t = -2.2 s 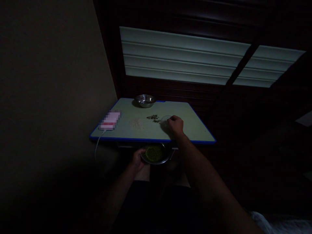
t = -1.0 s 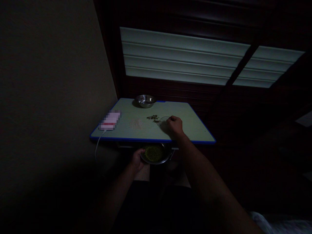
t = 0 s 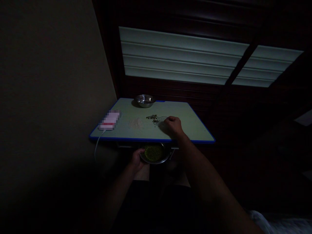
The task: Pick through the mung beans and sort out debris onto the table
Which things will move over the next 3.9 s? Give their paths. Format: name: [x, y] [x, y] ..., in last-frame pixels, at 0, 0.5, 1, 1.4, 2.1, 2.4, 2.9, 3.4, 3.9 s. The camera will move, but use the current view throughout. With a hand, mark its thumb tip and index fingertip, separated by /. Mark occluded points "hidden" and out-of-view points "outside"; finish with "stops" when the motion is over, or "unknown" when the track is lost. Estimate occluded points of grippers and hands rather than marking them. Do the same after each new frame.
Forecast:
clear plastic scraper: [162, 122] [165, 122] [160, 124] [155, 128] [153, 133] [153, 133] [153, 133] [153, 130] [165, 116]
right hand: [166, 121]/[165, 123] [170, 120]/[168, 121] [164, 123]/[163, 124] [161, 126]/[160, 128] [159, 131]/[162, 132] [159, 131]/[162, 132] [159, 132]/[161, 133] [160, 128]/[162, 129] [169, 120]/[169, 117]

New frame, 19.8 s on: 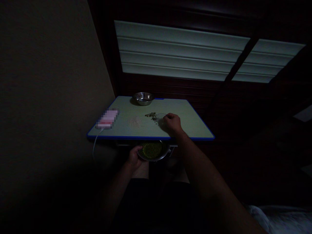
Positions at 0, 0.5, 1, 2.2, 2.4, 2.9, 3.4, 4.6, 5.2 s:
clear plastic scraper: [159, 118] [161, 118] [163, 118] [162, 119] [161, 119] [157, 120] [155, 125] [153, 131] [155, 119]
right hand: [165, 118]/[164, 120] [166, 118]/[165, 120] [167, 117]/[166, 119] [167, 119]/[165, 120] [166, 119]/[165, 120] [162, 121]/[162, 122] [161, 126]/[162, 127] [158, 135]/[156, 129] [161, 119]/[162, 120]

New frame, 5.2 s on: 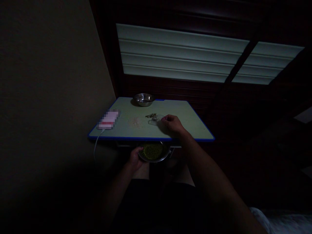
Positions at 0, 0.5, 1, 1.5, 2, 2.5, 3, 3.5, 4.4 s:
clear plastic scraper: [156, 120] [163, 116] [161, 118] [162, 118] [162, 119] [162, 119] [163, 119] [163, 118] [160, 119]
right hand: [162, 120]/[163, 121] [167, 117]/[166, 117] [165, 118]/[164, 118] stops

